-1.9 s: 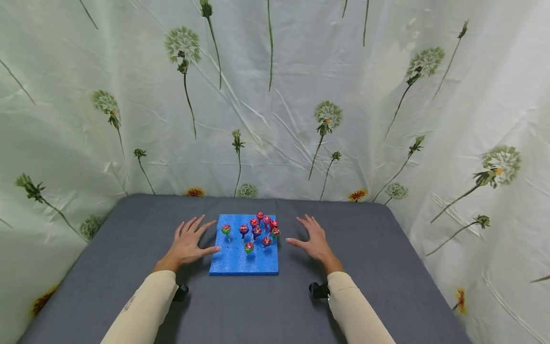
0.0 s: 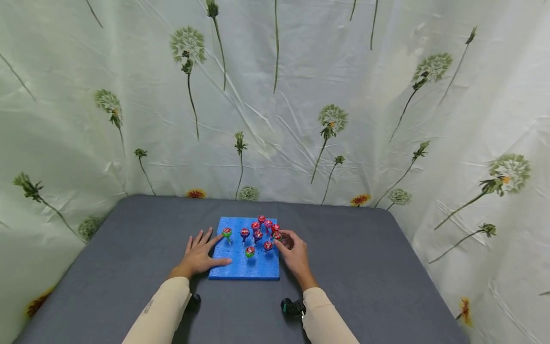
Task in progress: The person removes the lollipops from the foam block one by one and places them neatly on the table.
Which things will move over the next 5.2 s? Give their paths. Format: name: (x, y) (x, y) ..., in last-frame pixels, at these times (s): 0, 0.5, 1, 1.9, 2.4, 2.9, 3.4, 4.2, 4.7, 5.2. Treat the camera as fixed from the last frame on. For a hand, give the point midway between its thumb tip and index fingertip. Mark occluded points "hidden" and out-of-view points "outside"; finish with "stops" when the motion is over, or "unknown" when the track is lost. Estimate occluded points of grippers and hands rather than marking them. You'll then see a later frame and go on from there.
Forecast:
green-wrapped lollipop: (277, 237) (276, 237) (277, 234) (291, 232) (292, 238) (290, 240) stops
right hand: (274, 237) (272, 238) (274, 233) (289, 229) (290, 235) (287, 236) stops

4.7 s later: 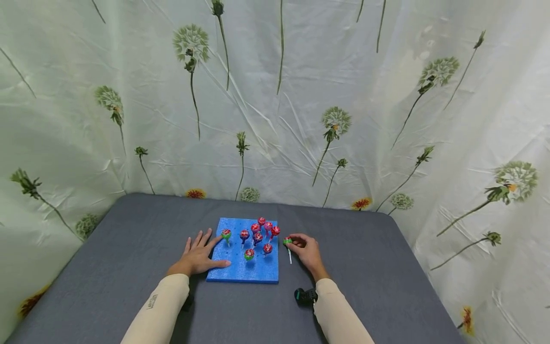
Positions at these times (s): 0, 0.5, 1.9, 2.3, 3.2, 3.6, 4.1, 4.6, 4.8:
right hand: (287, 242) (286, 242) (275, 251) (267, 251) (263, 250) stops

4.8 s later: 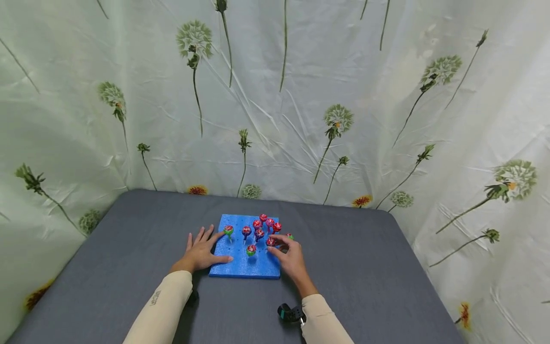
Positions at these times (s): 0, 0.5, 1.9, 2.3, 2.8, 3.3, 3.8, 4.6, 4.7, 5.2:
purple-wrapped lollipop: (270, 244) (272, 241) (297, 236) (301, 235) (302, 238) stops
right hand: (265, 242) (268, 241) (294, 234) (297, 233) (299, 235) stops

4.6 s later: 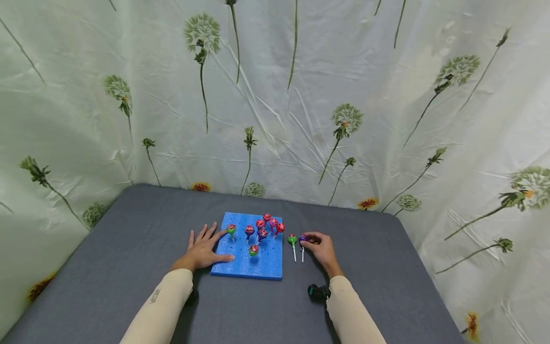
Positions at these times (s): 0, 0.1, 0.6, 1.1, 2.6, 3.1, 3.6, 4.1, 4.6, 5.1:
right hand: (300, 240) (300, 240) (301, 239) (300, 236) (278, 228) (277, 228) (276, 229) (279, 226) (282, 225) (288, 229)

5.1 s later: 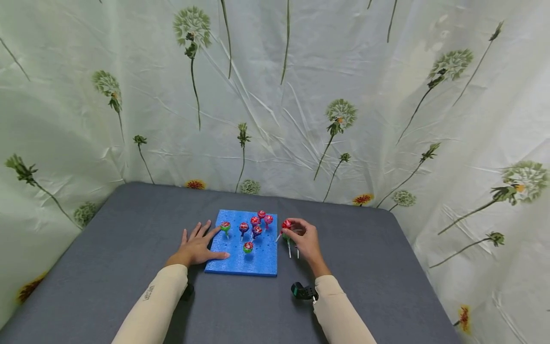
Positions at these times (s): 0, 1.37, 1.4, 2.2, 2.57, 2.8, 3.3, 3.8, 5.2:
red-wrapped lollipop: (285, 227) (308, 236) stops
right hand: (283, 226) (307, 234) stops

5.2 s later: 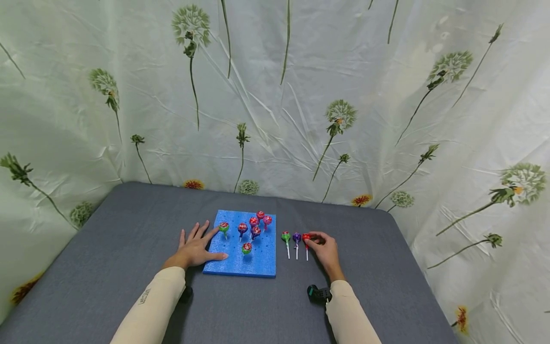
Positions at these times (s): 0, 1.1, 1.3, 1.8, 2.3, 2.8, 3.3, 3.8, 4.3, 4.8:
green-wrapped lollipop: (247, 250) (247, 250) (247, 250) (247, 250) (247, 250) (247, 250) (247, 250) (250, 247) (261, 242) (278, 241)
right hand: (306, 239) (291, 237) (281, 241) (263, 246) (247, 251) (243, 251) (244, 251) (246, 248) (259, 243) (277, 240)

